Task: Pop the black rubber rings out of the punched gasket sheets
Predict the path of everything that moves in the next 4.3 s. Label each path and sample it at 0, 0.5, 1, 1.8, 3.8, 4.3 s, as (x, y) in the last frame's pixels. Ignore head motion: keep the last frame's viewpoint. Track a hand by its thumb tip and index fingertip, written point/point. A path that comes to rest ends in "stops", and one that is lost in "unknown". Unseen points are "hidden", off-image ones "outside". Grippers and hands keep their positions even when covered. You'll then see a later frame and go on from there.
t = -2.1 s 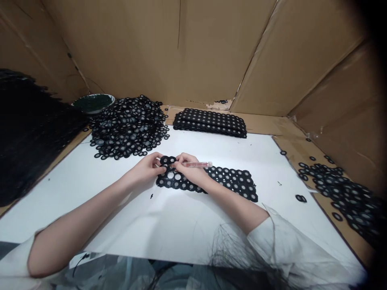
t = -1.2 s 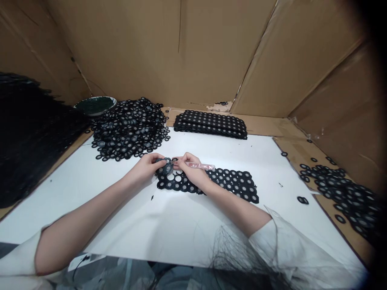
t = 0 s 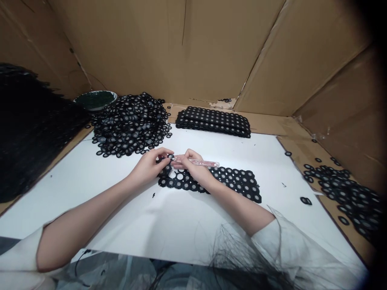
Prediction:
black punched gasket sheet: (212, 179) (212, 177) (213, 178) (213, 178) (206, 172) (213, 176)
pink pen-like pick tool: (200, 163) (196, 170) (191, 178) (195, 171) (189, 170) (199, 169)
small black rubber ring: (170, 156) (157, 155) (121, 125) hidden hidden hidden
left hand: (169, 159)/(173, 154) (171, 156)/(169, 158) (129, 130)/(131, 130) (170, 161)/(171, 159) (173, 164)/(168, 166) (171, 160)/(168, 155)
right hand: (181, 155)/(186, 161) (183, 154)/(178, 156) (174, 165)/(179, 172) (178, 158)/(175, 163) (177, 164)/(178, 161) (179, 160)/(181, 161)

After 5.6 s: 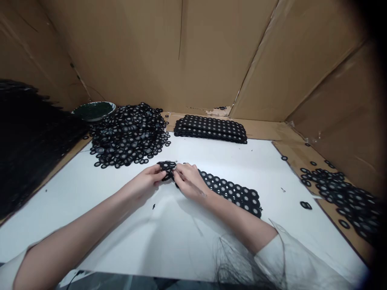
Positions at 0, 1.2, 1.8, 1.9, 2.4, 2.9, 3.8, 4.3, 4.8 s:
pink pen-like pick tool: (193, 186) (195, 179) (201, 177) (201, 176) (194, 181) (212, 189) (207, 190) (213, 186) (206, 196)
left hand: (172, 172)/(172, 172) (173, 178)/(165, 181) (175, 181)/(168, 170) (174, 180)/(169, 170) (175, 181)/(173, 176) (173, 184)/(174, 179) (177, 184)/(173, 176) (177, 187)/(174, 177) (175, 190)/(170, 193)
right hand: (175, 172)/(180, 179) (176, 175)/(180, 184) (181, 181)/(187, 189) (182, 181)/(187, 189) (176, 181)/(180, 189) (190, 183)/(191, 181) (189, 186)/(188, 187) (193, 185)/(193, 186) (190, 193)/(190, 194)

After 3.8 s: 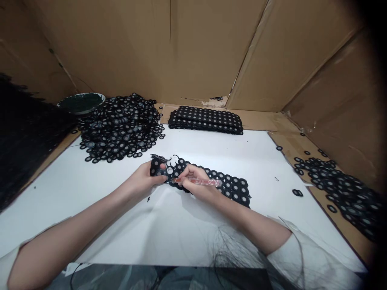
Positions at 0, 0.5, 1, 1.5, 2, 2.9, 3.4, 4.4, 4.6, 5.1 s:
black punched gasket sheet: (203, 179) (201, 179) (201, 180) (200, 181) (201, 181) (199, 181) (199, 183) (193, 182) stops
left hand: (170, 177)/(166, 169) (170, 179)/(168, 170) (169, 182)/(164, 186) (169, 183)/(168, 183) (174, 178)/(167, 185) (168, 177)/(169, 173) (173, 175)/(165, 180) (162, 163)/(158, 146) (166, 170)/(171, 165) (168, 170)/(165, 173)
right hand: (182, 179)/(182, 179) (187, 177)/(187, 178) (184, 185)/(183, 187) (189, 175)/(190, 176) (185, 180)/(187, 177) (187, 173)/(191, 173) (184, 176)/(186, 177) (183, 170)/(186, 170) (181, 172)/(185, 174) (181, 175)/(183, 172)

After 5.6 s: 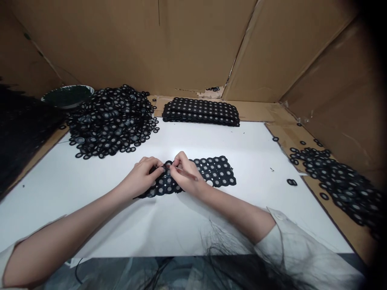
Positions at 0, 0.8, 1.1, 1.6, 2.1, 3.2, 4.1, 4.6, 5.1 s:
black punched gasket sheet: (185, 176) (185, 175) (183, 175) (183, 173) (181, 168) (179, 168) (176, 167) (172, 171) (171, 172)
pink pen-like pick tool: (184, 173) (189, 174) (196, 168) (193, 176) (186, 175) (191, 175) (189, 178) (191, 166) (188, 167)
left hand: (163, 167)/(163, 172) (168, 164)/(166, 167) (166, 164)/(166, 168) (167, 173)/(166, 160) (161, 167)/(163, 156) (161, 175)/(160, 171) (163, 176)/(159, 175) (159, 164)/(165, 152) (164, 159)/(163, 162)
right hand: (174, 167)/(178, 166) (178, 168)/(180, 168) (180, 164)/(183, 164) (179, 173)/(182, 172) (176, 169)/(178, 168) (177, 174)/(181, 172) (176, 176)/(178, 175) (177, 161)/(180, 162) (176, 163)/(178, 163)

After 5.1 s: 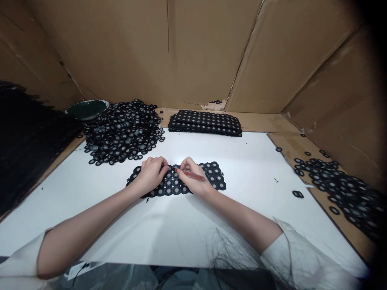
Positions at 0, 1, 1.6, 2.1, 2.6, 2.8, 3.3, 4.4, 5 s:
black punched gasket sheet: (176, 179) (177, 179) (175, 176) (175, 176) (174, 174) (174, 175) (174, 171) (172, 179) (172, 182)
pink pen-like pick tool: (192, 175) (195, 177) (195, 179) (196, 180) (189, 187) (195, 181) (192, 184) (195, 170) (198, 171)
left hand: (169, 166)/(168, 169) (171, 173)/(170, 165) (166, 172)/(165, 172) (167, 181)/(168, 169) (166, 183)/(169, 170) (164, 177)/(165, 173) (164, 182)/(167, 170) (170, 166)/(170, 165) (169, 168)/(168, 171)
right hand: (180, 170)/(183, 171) (182, 174)/(184, 174) (181, 175)/(185, 174) (180, 179)/(185, 177) (177, 182)/(181, 180) (180, 182)/(184, 180) (178, 183)/(182, 181) (182, 165)/(186, 167) (183, 167)/(187, 168)

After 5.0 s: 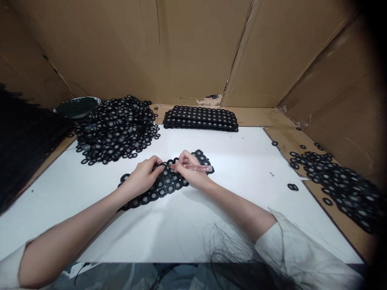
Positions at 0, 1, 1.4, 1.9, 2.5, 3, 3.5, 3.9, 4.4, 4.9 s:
black punched gasket sheet: (167, 180) (162, 171) (163, 170) (164, 169) (163, 169) (160, 169) (160, 171) (157, 173) (150, 177) (150, 177)
pink pen-like pick tool: (193, 168) (190, 174) (187, 177) (187, 172) (188, 178) (188, 183) (185, 182) (197, 166) (188, 165) (182, 172)
left hand: (164, 166)/(163, 169) (159, 167)/(159, 164) (161, 168)/(161, 163) (161, 175)/(163, 164) (164, 180)/(156, 174) (161, 182)/(160, 165) (160, 181)/(161, 165) (154, 184)/(157, 172) (154, 168)/(154, 165) (162, 165)/(162, 169)
right hand: (178, 164)/(182, 166) (176, 170)/(180, 170) (175, 173)/(179, 173) (174, 171)/(178, 171) (175, 177)/(179, 177) (174, 181)/(178, 180) (171, 178)/(174, 177) (176, 165)/(177, 173) (172, 160)/(172, 168) (169, 163)/(172, 170)

